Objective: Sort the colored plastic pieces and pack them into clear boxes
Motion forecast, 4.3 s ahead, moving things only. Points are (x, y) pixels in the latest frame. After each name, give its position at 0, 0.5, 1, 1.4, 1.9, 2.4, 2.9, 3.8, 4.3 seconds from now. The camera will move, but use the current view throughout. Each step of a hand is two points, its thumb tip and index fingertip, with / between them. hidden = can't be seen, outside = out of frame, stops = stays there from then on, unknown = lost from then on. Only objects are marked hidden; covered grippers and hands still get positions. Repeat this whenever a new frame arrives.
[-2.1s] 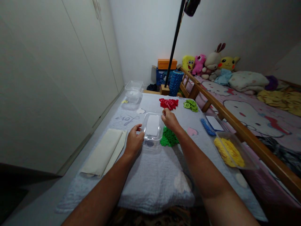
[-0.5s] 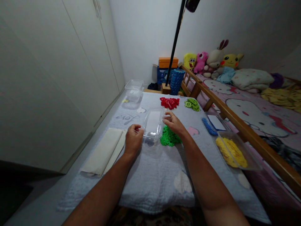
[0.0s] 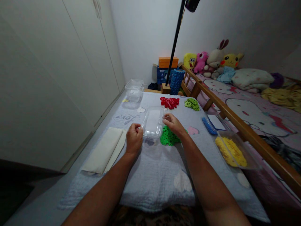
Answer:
clear plastic lid with white label: (153, 121) (150, 118) (137, 111) (135, 116) (139, 118) stops
green plastic snowflake piece: hidden hidden hidden hidden hidden hidden (169, 133) (156, 136) (152, 138)
left hand: (141, 128)/(141, 127) (140, 127)/(139, 126) (128, 122)/(127, 120) (124, 117)/(124, 116) (135, 120)/(135, 117) (144, 129)/(144, 121) (144, 126)/(141, 122) (144, 129)/(143, 124) (144, 129)/(143, 124)
right hand: (162, 121)/(163, 118) (161, 123)/(160, 119) (165, 126)/(164, 119) (170, 133)/(169, 126) (159, 143)/(160, 129) (165, 141)/(164, 129) (168, 135)/(169, 132) (158, 133)/(156, 133) (163, 130)/(160, 131)

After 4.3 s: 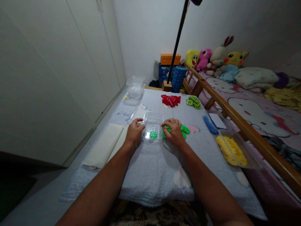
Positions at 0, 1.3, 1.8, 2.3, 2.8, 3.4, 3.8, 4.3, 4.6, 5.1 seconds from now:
green plastic snowflake piece: hidden hidden hidden hidden (170, 128) (156, 134) (156, 136) hidden hidden hidden
green plastic snowflake piece: hidden hidden hidden hidden hidden hidden hidden (168, 131) (170, 127) (154, 134)
right hand: (163, 128)/(160, 128) (161, 130)/(160, 131) (164, 128)/(161, 127) (164, 133)/(163, 130) (171, 126)/(168, 125) (159, 133)/(157, 134) (167, 127)/(165, 125) (168, 132)/(167, 130) (171, 126)/(171, 128) (155, 132)/(155, 132)

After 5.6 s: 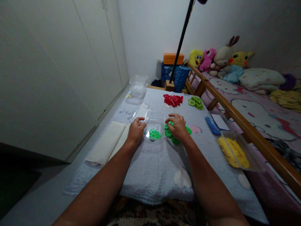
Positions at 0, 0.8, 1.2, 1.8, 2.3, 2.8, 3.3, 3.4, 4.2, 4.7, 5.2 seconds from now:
green plastic snowflake piece: hidden (167, 127) (164, 123) (149, 134) (149, 134) hidden hidden hidden hidden hidden hidden
green plastic snowflake piece: hidden hidden hidden hidden hidden (169, 131) (171, 129) (172, 126) (156, 133) hidden hidden
right hand: (168, 124)/(164, 124) (168, 127)/(168, 126) (166, 122)/(166, 122) (158, 128)/(153, 127) (169, 136)/(168, 131) (171, 133)/(169, 133) (175, 130)/(173, 131) (175, 127)/(174, 128) (162, 129)/(160, 128) (170, 136)/(169, 132) (173, 130)/(174, 131)

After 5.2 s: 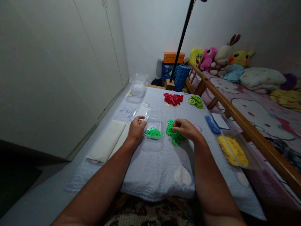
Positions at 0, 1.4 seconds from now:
green plastic snowflake piece: (171, 128) (154, 132)
right hand: (173, 129)/(174, 129) (170, 132)/(168, 128)

